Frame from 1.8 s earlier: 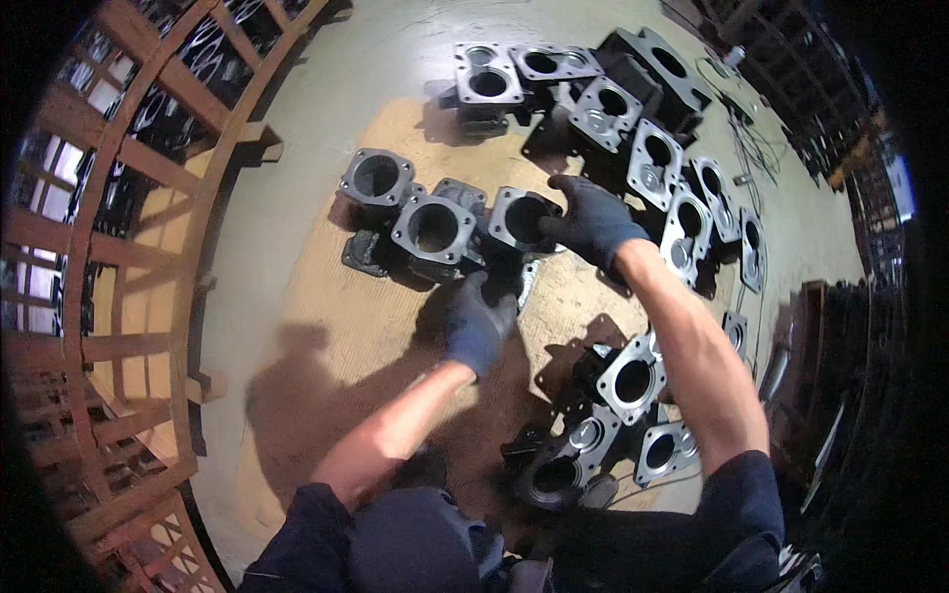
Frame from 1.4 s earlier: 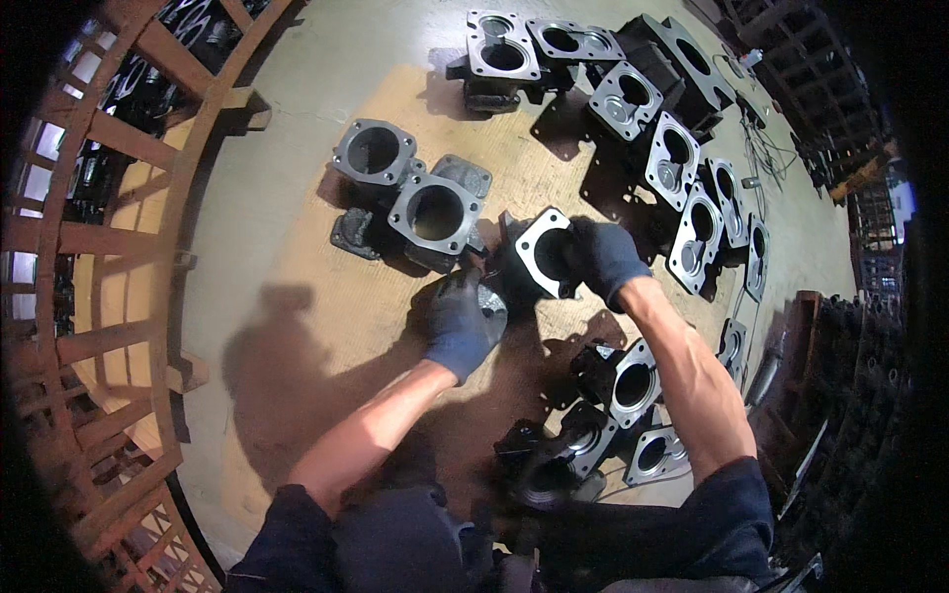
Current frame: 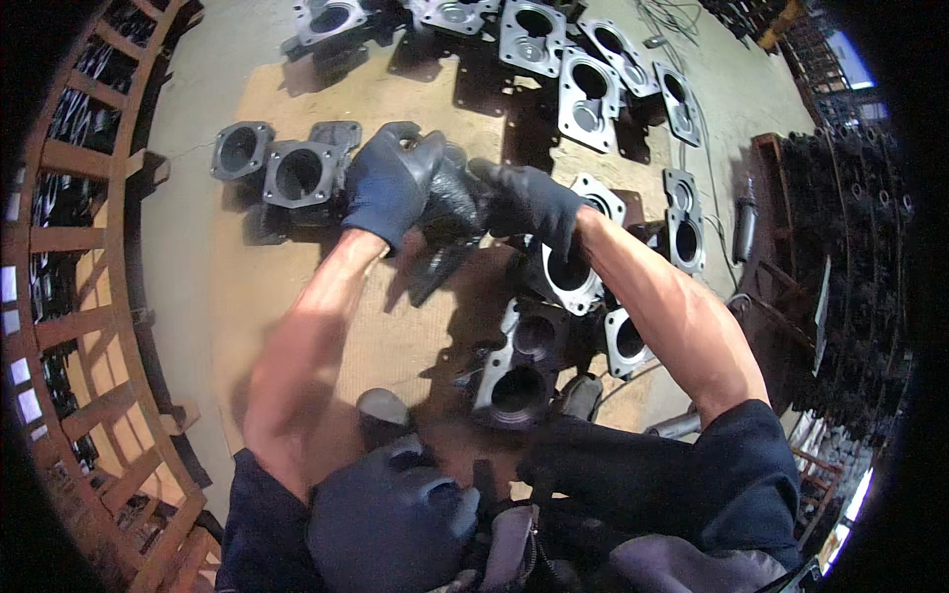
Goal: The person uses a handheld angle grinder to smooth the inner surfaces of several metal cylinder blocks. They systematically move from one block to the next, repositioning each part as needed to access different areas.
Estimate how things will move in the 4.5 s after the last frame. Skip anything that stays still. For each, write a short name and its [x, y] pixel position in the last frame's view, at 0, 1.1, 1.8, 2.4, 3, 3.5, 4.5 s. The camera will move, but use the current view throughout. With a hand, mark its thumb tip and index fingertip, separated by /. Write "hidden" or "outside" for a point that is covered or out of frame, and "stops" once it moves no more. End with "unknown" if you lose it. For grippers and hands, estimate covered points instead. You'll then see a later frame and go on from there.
gray cast metal cylinder block: [449, 211] [397, 246] [470, 208] stops
gray cast metal cylinder block: [308, 178] [308, 178] [308, 178] [336, 267] [332, 317] [346, 245] [336, 245]
gray cast metal cylinder block: [246, 168] [246, 168] [246, 168] [246, 168] [246, 168] [246, 168] [253, 340]
left hand: [437, 143]/[414, 139] [422, 278]/[423, 273] [455, 205]/[439, 212] [357, 204]/[332, 211] [308, 312]/[298, 297] [315, 229]/[312, 231] [276, 284]/[264, 279]
right hand: [478, 181]/[478, 188] [394, 184]/[417, 181] [493, 156]/[505, 158] [382, 234]/[375, 182] [341, 318]/[326, 282] [375, 199]/[381, 185] [356, 116]/[370, 86]

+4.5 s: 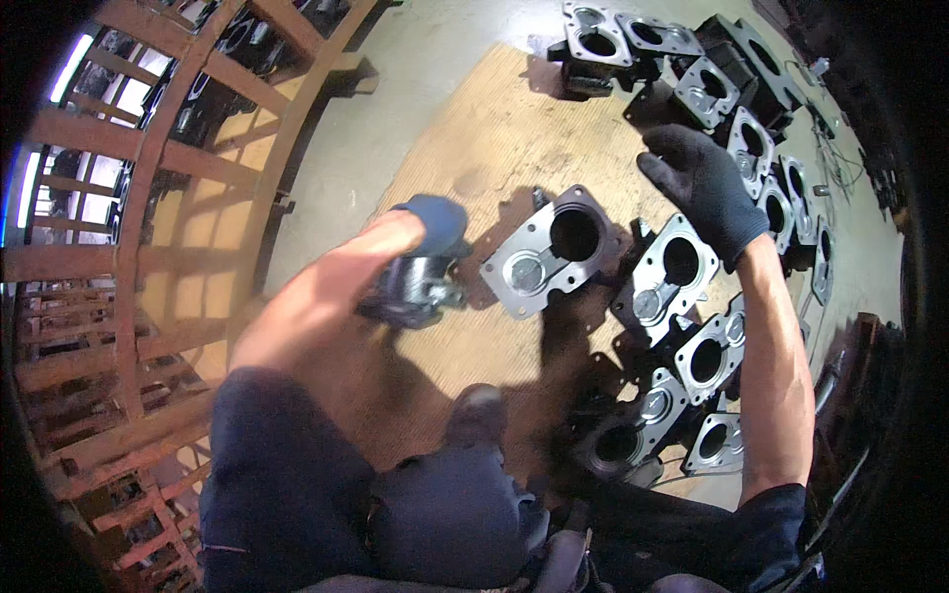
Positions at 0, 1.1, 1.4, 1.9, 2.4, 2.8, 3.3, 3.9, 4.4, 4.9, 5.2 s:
gray cast metal cylinder block: [415, 282] [433, 246] [445, 229] [417, 206] [397, 191] [411, 188] [451, 214] stops
angle grinder with red wire brush: hidden hidden hidden [782, 495] [700, 541] [688, 531] [675, 561] [721, 542] [796, 547] [819, 506] [797, 480]
left hand: [466, 246]/[451, 234] [419, 244]/[400, 229] [415, 231]/[402, 219] [409, 218]/[394, 201] [395, 200]/[386, 184] [393, 178]/[378, 154] [707, 521]/[722, 509] outside/[697, 566] outside/[751, 589] [764, 572]/[777, 559] [755, 560]/[765, 551]
right hand: [647, 161]/[657, 140] [721, 161]/[724, 146] [773, 162]/[774, 150] [861, 415]/[867, 409] [692, 542]/[686, 549] [683, 523]/[672, 532] [658, 568]/[664, 568] [698, 569]/[720, 560] [744, 555]/[739, 529] [814, 513]/[790, 505] [867, 468]/[840, 471]

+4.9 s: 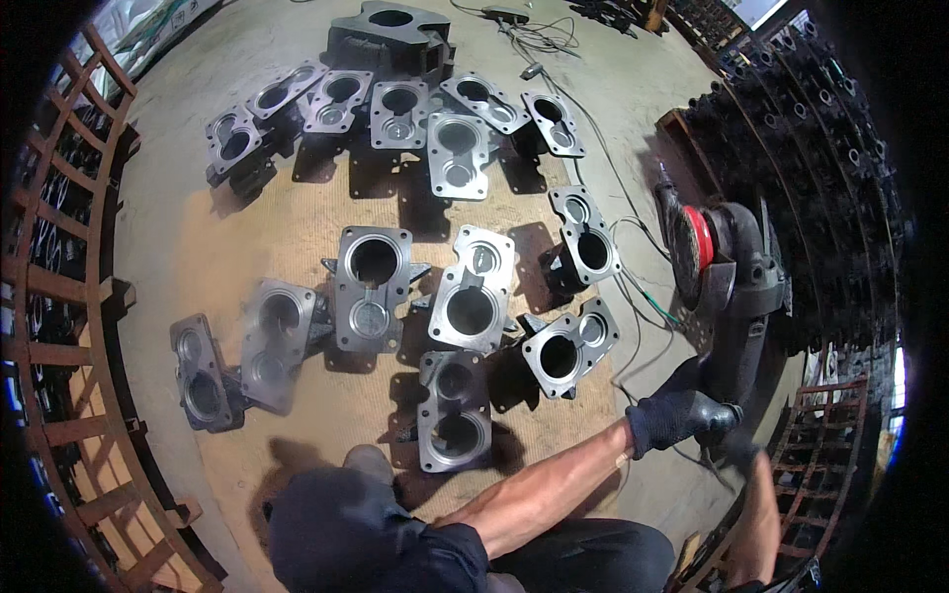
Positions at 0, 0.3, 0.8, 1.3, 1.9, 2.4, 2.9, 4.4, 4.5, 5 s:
angle grinder with red wire brush: [737, 311] [692, 311] [673, 325] [646, 268] [612, 235] [573, 218] [566, 212] [612, 233] [650, 263] [667, 307]
left hand: [736, 415]/[741, 391] [721, 408]/[725, 390] [676, 410]/[678, 397] [680, 337]/[672, 312] [656, 307]/[650, 273] [633, 293]/[628, 269] [625, 263]/[621, 242] [658, 288]/[657, 267] [695, 337]/[694, 322] [697, 368]/[698, 349]
right hand: [740, 320]/[706, 337] [761, 228]/[731, 261] [693, 334]/[667, 328] [663, 281]/[650, 255] [608, 243]/[615, 207] [568, 234]/[569, 209] [566, 230]/[568, 206] [613, 255]/[617, 231] [650, 287]/[651, 264] [674, 321]/[677, 304]

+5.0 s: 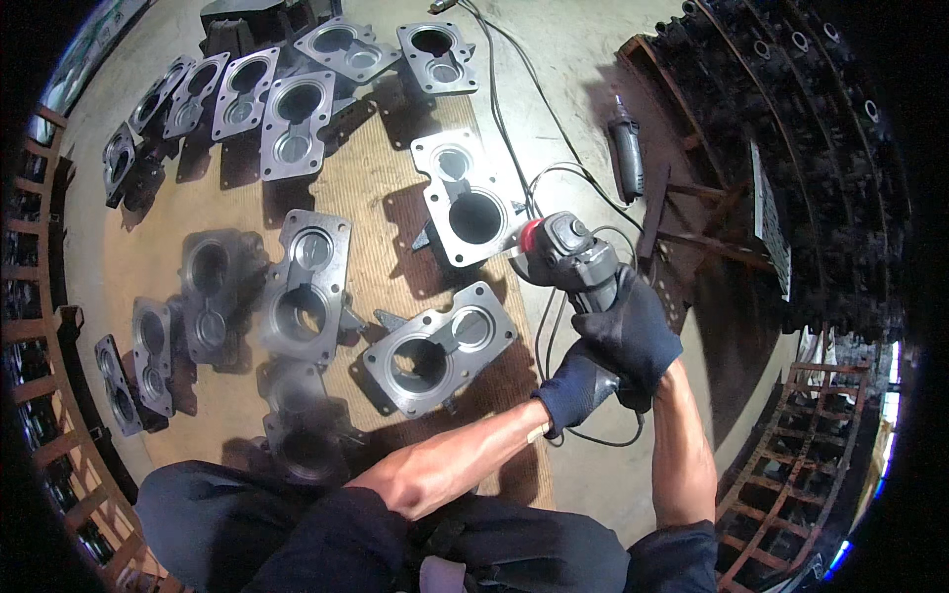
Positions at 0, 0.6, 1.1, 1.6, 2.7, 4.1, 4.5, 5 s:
angle grinder with red wire brush: [592, 285] [561, 221] [562, 220] [552, 195] [537, 170] [496, 158] [480, 156] [543, 167]
left hand: [634, 370]/[638, 342] [626, 302]/[625, 281] [623, 299]/[625, 285] [609, 281]/[610, 265] [600, 250]/[604, 240] [504, 257]/[503, 241] [510, 249]/[511, 238] [498, 253]/[502, 229]
right hand: [585, 316]/[599, 285] [566, 251]/[576, 224] [565, 252]/[579, 225] [554, 231]/[563, 204] [537, 206]/[550, 183] [512, 195]/[524, 160] [500, 196]/[510, 159] [552, 207]/[559, 178]

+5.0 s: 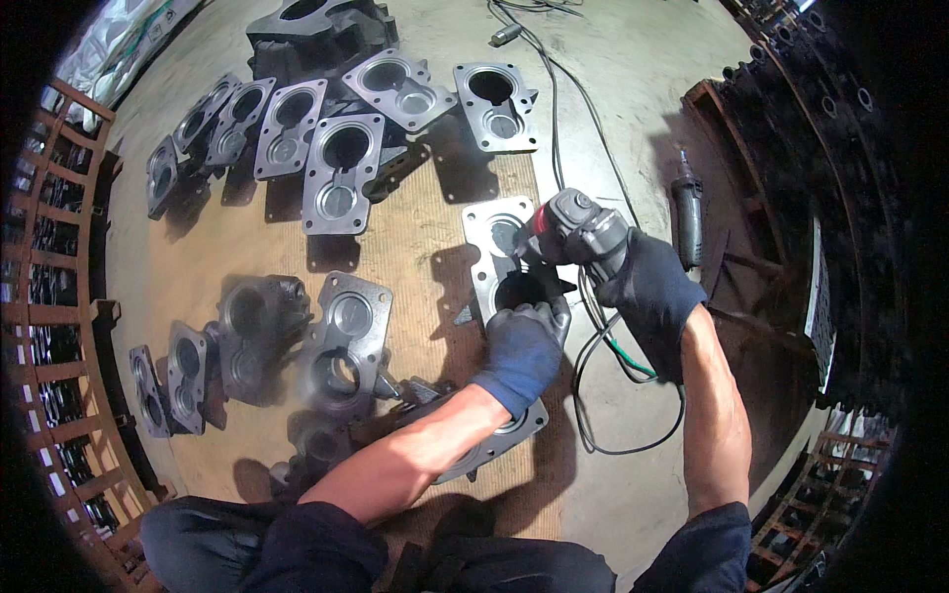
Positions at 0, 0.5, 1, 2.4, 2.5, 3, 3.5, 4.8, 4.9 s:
angle grinder with red wire brush: [601, 245] [598, 244] [587, 236] [603, 262] [614, 284] [595, 364] [590, 378] [582, 363] [589, 380]
left hand: [543, 327]/[550, 301] [542, 329]/[548, 308] [542, 332]/[545, 314] [643, 363]/[645, 345] [650, 380]/[652, 355] [618, 421]/[630, 410] [623, 434]/[639, 414] [617, 428]/[631, 407] [613, 443]/[629, 424]
right hand: [604, 293]/[616, 257] [596, 287]/[607, 255] [588, 286]/[597, 248] [598, 311]/[612, 292] [606, 334]/[621, 308] [592, 415]/[609, 373] [585, 426]/[600, 384] [578, 409]/[598, 366] [577, 430]/[598, 388]

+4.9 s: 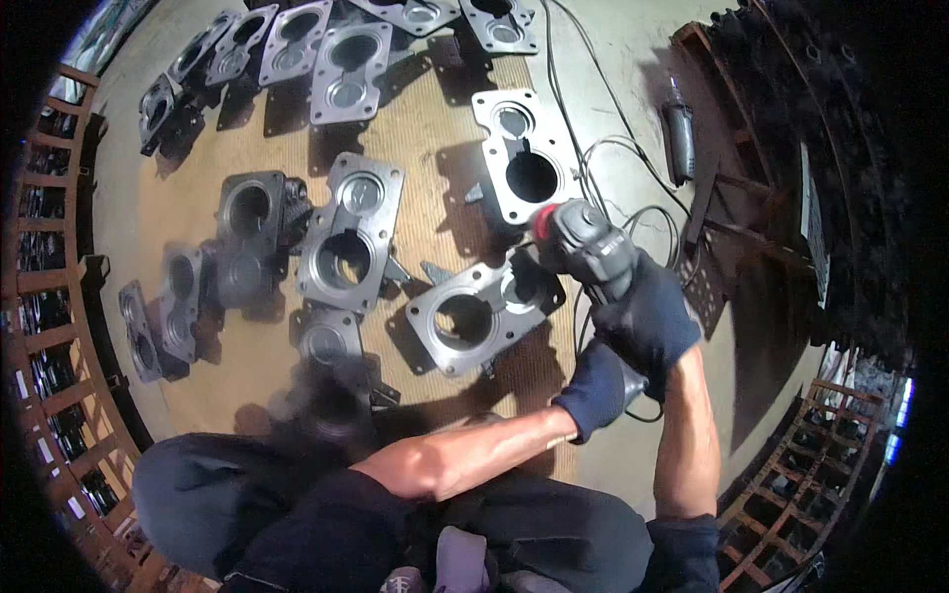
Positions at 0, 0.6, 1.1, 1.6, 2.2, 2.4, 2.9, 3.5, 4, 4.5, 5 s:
angle grinder with red wire brush: [605, 264] [552, 302] [484, 360] [577, 381] [600, 374] [583, 379] [599, 374] [579, 392] [585, 363] [604, 357] [604, 356]
left hand: [631, 337]/[644, 319] [587, 360]/[602, 343] [563, 422]/[568, 404] [605, 444]/[618, 426] [620, 455]/[634, 426] [603, 457]/[615, 430] [615, 456]/[629, 428] [598, 473]/[605, 449] [595, 448]/[601, 430] [599, 454]/[602, 437] [599, 454]/[601, 441]
right hand: [601, 306]/[616, 266] [556, 352]/[565, 313] [495, 399]/[501, 366] [560, 429]/[581, 385] [579, 415]/[604, 377] [561, 419]/[587, 376] [574, 421]/[601, 377] [557, 440]/[584, 391] [561, 408]/[585, 360] [578, 398]/[603, 361] [576, 396]/[600, 358]

